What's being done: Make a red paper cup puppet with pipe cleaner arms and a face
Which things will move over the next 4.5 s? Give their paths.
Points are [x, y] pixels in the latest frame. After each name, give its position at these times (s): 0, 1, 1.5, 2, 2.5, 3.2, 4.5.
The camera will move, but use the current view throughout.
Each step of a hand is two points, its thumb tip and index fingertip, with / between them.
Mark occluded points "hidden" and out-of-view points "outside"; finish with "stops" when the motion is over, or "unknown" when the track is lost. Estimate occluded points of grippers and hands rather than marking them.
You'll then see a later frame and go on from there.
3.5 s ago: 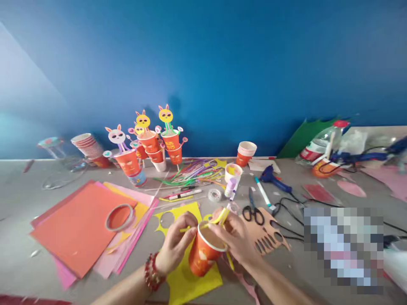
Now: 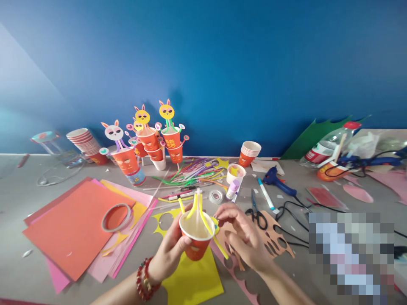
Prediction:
red paper cup with yellow pipe cleaner arms: [197, 235] [196, 235] [197, 237] [194, 235] [197, 235] [202, 230] [220, 258]
left hand: [189, 235]/[191, 207] [188, 235]/[190, 206] [189, 239]/[191, 208] [194, 249]/[192, 203] [196, 258]/[200, 215] [200, 252]/[199, 208] [223, 299]/[226, 236]
right hand: [225, 228]/[220, 221] [217, 239]/[209, 231] [217, 236]/[215, 238] [213, 236]/[211, 237] [215, 249]/[210, 222] [219, 246]/[215, 226] [217, 225]/[221, 231]

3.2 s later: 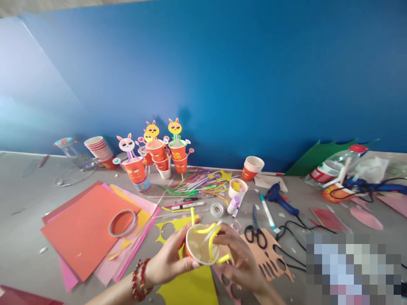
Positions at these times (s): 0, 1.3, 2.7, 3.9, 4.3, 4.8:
red paper cup with yellow pipe cleaner arms: [202, 245] [217, 275] [197, 241] [200, 238] [198, 240] [208, 262]
left hand: [199, 267]/[200, 223] outside/[224, 253] [197, 245]/[199, 222] [211, 262]/[198, 217] [209, 260]/[200, 220] [213, 298]/[209, 234]
right hand: [217, 262]/[214, 243] [216, 242]/[219, 248] [213, 253]/[212, 251] [214, 260]/[213, 257] [216, 265]/[213, 260] [220, 238]/[218, 239]

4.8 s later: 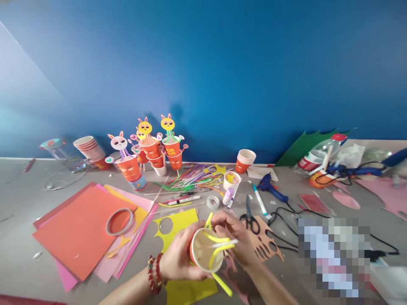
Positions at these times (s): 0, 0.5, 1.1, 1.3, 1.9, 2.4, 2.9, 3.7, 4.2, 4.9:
red paper cup with yellow pipe cleaner arms: [205, 250] [208, 260] [210, 265] [209, 256] [204, 245] [204, 246] [207, 261] [205, 253] [202, 245] [195, 233]
left hand: [211, 282]/[206, 224] outside/[207, 238] outside/[210, 240] [215, 293]/[207, 234] [214, 273]/[204, 227] [211, 278]/[204, 229] [211, 304]/[207, 241] [212, 288]/[206, 232] [206, 271]/[200, 225] [203, 256]/[193, 217]
right hand: [216, 226]/[214, 228] [208, 229]/[214, 235] [211, 219]/[216, 229] [221, 224]/[215, 220] [218, 240]/[217, 243] [236, 258]/[218, 245] [210, 231]/[211, 233] [211, 228]/[211, 231] [258, 203]/[255, 204] [211, 256]/[204, 249]

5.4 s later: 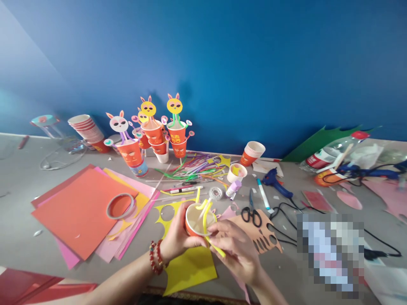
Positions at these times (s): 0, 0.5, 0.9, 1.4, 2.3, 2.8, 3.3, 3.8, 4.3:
right hand: [214, 246]/[210, 247] [213, 238]/[209, 237] [211, 238]/[211, 239] [212, 240]/[212, 240] [211, 246]/[210, 226] [212, 244]/[212, 226] [213, 247]/[213, 224] [213, 243]/[214, 218] [210, 245]/[211, 223]

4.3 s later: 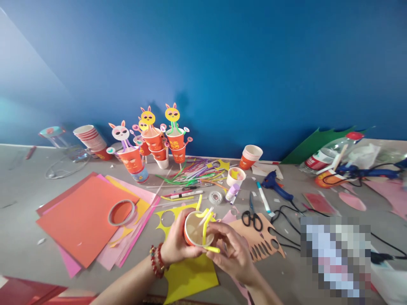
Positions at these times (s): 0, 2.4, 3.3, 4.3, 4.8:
blue hot glue gun: [275, 185] hidden [241, 245] [242, 246] [262, 226]
left hand: [206, 253]/[196, 212] [203, 247]/[195, 211] [207, 254]/[199, 215] stops

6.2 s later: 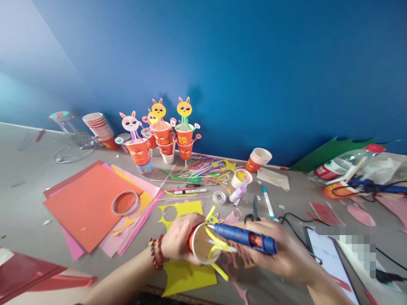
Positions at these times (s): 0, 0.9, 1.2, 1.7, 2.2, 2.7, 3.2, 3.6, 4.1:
blue hot glue gun: [247, 238] [246, 241] [256, 238] [314, 208] [299, 194] [288, 196] [289, 199] stops
left hand: [211, 268]/[207, 222] [209, 265]/[206, 221] [210, 263]/[206, 222] [208, 261]/[203, 220] [206, 261]/[202, 219] [207, 265]/[203, 220] [209, 269]/[205, 223] [210, 276]/[207, 227] [214, 281]/[209, 228]
right hand: [246, 244]/[237, 239] [244, 246]/[241, 241] [248, 242]/[249, 243] [285, 211]/[280, 211] [278, 196]/[276, 204] [281, 200]/[288, 198] [262, 200]/[263, 196] [213, 234]/[212, 227] [211, 230]/[213, 229]

